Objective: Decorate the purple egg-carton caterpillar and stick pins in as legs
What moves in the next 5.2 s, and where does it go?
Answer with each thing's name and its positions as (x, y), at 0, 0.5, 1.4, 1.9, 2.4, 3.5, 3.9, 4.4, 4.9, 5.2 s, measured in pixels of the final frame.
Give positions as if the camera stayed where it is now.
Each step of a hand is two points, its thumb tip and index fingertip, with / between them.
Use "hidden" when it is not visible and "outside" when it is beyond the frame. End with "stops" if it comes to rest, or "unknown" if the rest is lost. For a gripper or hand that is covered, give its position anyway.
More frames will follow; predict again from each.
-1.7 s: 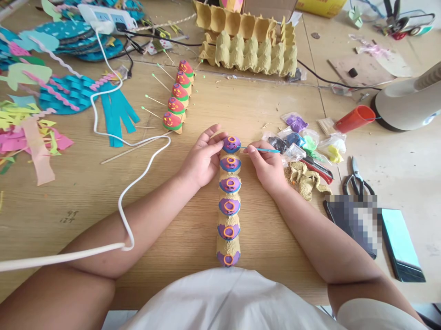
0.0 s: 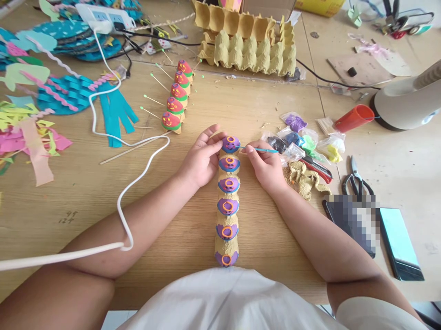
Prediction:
left hand: (224, 141)/(218, 125) (224, 142)/(218, 125) (223, 142)/(218, 126) (225, 143)/(220, 130) stops

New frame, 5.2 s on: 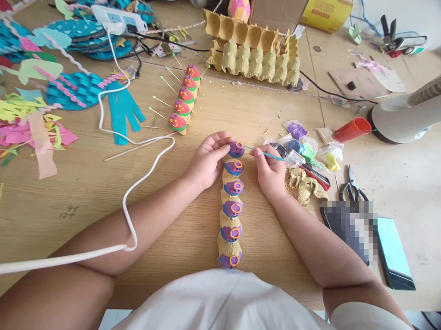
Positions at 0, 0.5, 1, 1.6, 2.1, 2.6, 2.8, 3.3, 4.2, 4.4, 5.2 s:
purple egg-carton caterpillar: (232, 205) (229, 205) (232, 202) (221, 200) (225, 199) (230, 198) stops
thin blue sculpting tool: (266, 154) (267, 156) (268, 155) (266, 157) (268, 156) (270, 156) (270, 159) (264, 162) (255, 167) stops
left hand: (231, 146)/(226, 135) (231, 146)/(229, 134) (229, 142)/(236, 140) (216, 138)/(227, 137) unknown

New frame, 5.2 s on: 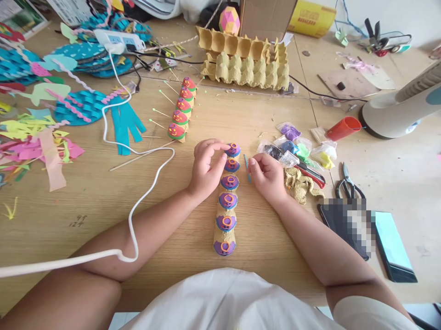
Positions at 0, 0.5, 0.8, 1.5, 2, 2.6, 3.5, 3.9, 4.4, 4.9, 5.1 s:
small clear bag of red clay: hidden hidden (265, 164) (265, 164) (265, 164) (264, 164) (242, 164) (243, 160) (247, 165) (243, 172) (242, 174)
left hand: (224, 153)/(228, 149) (223, 154)/(227, 149) (222, 154)/(226, 149) (224, 155)/(228, 150) (224, 156)/(228, 149) (224, 156)/(228, 150) (234, 162)/(235, 161) (230, 160)/(228, 164) (235, 164)/(236, 167) stops
right hand: (248, 159)/(250, 168) (248, 158)/(252, 160) (303, 133)/(300, 148) (289, 177)/(299, 191) (297, 179)/(301, 189) (268, 165)/(266, 161) (245, 185)/(239, 154) (248, 156)/(244, 162) (251, 155)/(253, 155) (246, 164)/(249, 164) (246, 164)/(250, 166)

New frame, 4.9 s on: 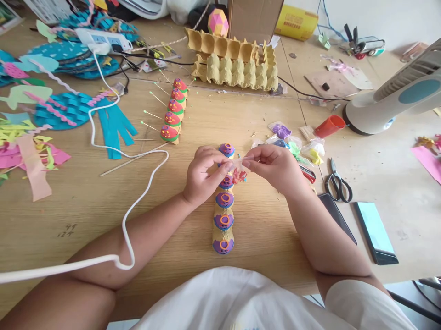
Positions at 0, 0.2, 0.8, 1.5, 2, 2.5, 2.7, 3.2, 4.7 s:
small clear bag of red clay: (238, 171) (238, 172) (238, 173) (241, 169) (266, 165) (257, 165) stops
left hand: (231, 162)/(229, 166) (231, 161)/(229, 165) (233, 163)/(233, 165) (232, 163)/(233, 165) (208, 146)/(208, 141) (220, 155)/(220, 149) (232, 164)/(230, 159) (237, 167)/(233, 167) (209, 147)/(203, 137)
right hand: (241, 162)/(244, 162) (241, 162)/(245, 164) (239, 164)/(243, 167) (238, 162)/(241, 169) (264, 155)/(262, 160) (257, 150)/(253, 150) (245, 158)/(242, 163) (238, 164)/(235, 170) (230, 185)/(222, 175)

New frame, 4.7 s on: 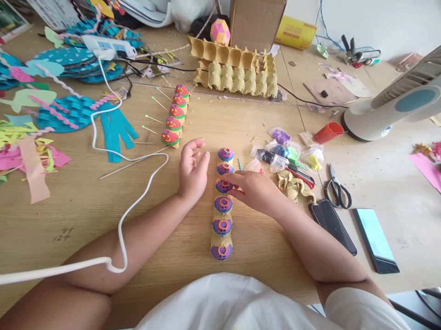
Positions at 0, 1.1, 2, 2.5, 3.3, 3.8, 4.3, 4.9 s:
purple egg-carton caterpillar: (223, 204) (223, 181) (224, 176) stops
small clear bag of blue clay: (279, 150) (279, 150) (279, 150) (282, 149) (301, 136) (289, 142) (271, 143) (271, 143)
left hand: (209, 152)/(203, 141) (213, 157)/(213, 143) (209, 155)/(212, 142) (208, 154)/(211, 142) (202, 151)/(205, 140) stops
right hand: (229, 190)/(221, 179) (234, 168)/(235, 173) (234, 168)/(234, 170) (276, 146)/(272, 145) (302, 138)/(302, 139) (293, 138)/(294, 149) (295, 157)/(297, 158) (291, 157)/(295, 159)

